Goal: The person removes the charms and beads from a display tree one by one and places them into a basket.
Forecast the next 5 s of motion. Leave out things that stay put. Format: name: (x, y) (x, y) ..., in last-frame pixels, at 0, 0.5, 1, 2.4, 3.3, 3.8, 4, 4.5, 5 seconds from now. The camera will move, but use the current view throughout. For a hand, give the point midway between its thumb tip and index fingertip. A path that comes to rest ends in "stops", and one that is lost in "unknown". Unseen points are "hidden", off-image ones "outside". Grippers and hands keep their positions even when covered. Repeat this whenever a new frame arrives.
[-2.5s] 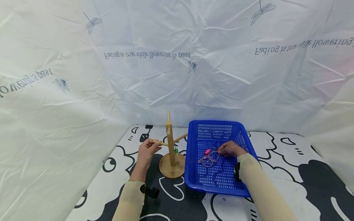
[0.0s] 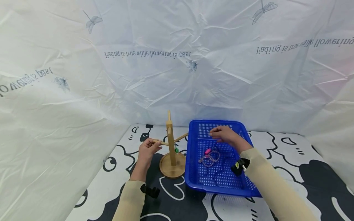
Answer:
left hand: (160, 143) (160, 143) (160, 143) (160, 141) (162, 138) (165, 136) (166, 135) (167, 134) (170, 134)
right hand: (212, 134) (204, 132) (194, 134) (187, 137) (186, 143) (183, 147) (181, 148) (178, 150) (175, 152)

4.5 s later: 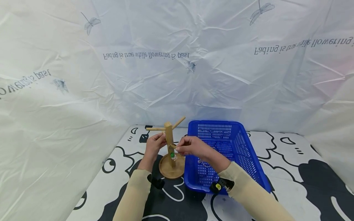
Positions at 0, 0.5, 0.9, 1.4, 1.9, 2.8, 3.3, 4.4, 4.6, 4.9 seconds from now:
left hand: (166, 135) (169, 135) (170, 135) (170, 135) (167, 132) (153, 123) stops
right hand: (177, 151) (174, 152) (170, 153) (168, 153) (168, 153) (168, 153) (168, 153) (172, 145) (174, 145) (175, 146)

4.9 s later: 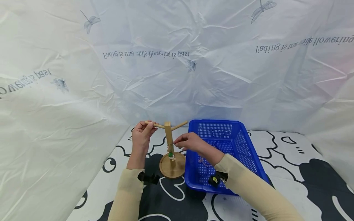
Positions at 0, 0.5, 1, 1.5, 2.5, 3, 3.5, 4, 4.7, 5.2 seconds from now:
green and white charm on a ring: (171, 155) (171, 155) (171, 155) (172, 160) (173, 160) (172, 162) (172, 164) (172, 166) (171, 168) (172, 169)
right hand: (176, 146) (175, 148) (175, 152) (175, 152) (175, 154) (175, 155) (175, 156) (175, 157) stops

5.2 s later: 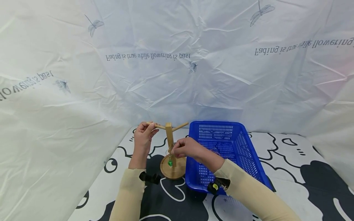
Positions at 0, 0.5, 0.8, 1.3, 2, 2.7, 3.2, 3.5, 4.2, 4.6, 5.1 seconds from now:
green and white charm on a ring: (170, 163) (171, 163) (172, 163) (179, 162) (192, 161) (199, 158) (204, 156) (206, 157) (211, 156) (213, 153) (214, 152)
right hand: (174, 154) (173, 154) (174, 154) (183, 152) (197, 154) (203, 150) (208, 148) (212, 149) (218, 149) (222, 146) (223, 145)

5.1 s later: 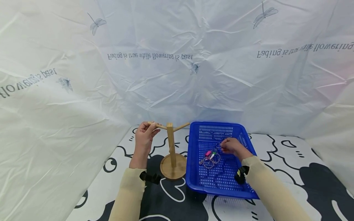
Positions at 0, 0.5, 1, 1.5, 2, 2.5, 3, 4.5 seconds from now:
right hand: (224, 146) (225, 147) (225, 150) (226, 152) (226, 152) (226, 153) (226, 153) (221, 137)

